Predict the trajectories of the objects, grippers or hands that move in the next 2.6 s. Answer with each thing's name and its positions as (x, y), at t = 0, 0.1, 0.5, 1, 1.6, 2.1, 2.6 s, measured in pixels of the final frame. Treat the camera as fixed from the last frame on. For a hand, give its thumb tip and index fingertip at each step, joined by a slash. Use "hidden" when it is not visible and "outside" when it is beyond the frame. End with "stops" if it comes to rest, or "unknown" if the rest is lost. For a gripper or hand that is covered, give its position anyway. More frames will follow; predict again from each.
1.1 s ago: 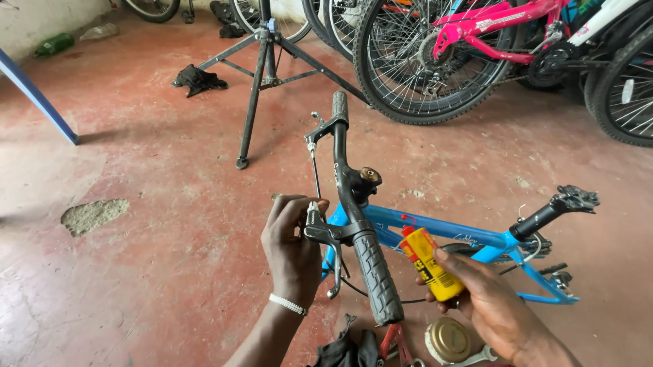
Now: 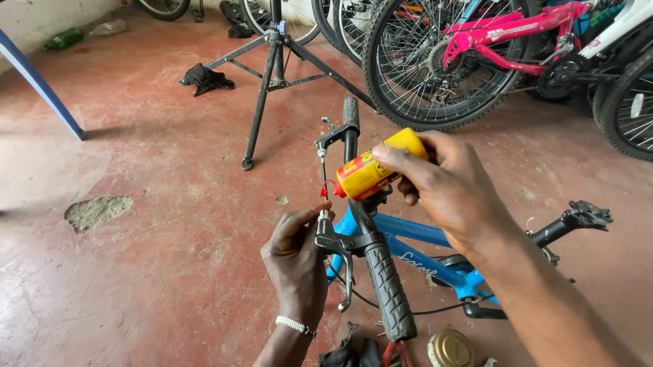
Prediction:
yellow oil bottle with red nozzle: (380, 165) (375, 168) (367, 175) (374, 172) (443, 220) (460, 254) (459, 263)
left hand: (325, 219)/(327, 206) (325, 218)/(325, 207) (324, 216)/(326, 206) (330, 216)/(332, 206) (347, 276)/(348, 279) (352, 287)/(338, 256) (336, 268)/(336, 257)
right hand: (387, 156)/(381, 158) (378, 158)/(376, 157) (367, 164)/(375, 150) (377, 161)/(379, 157) (472, 207)/(452, 207) (489, 248)/(470, 244) (484, 258)/(470, 255)

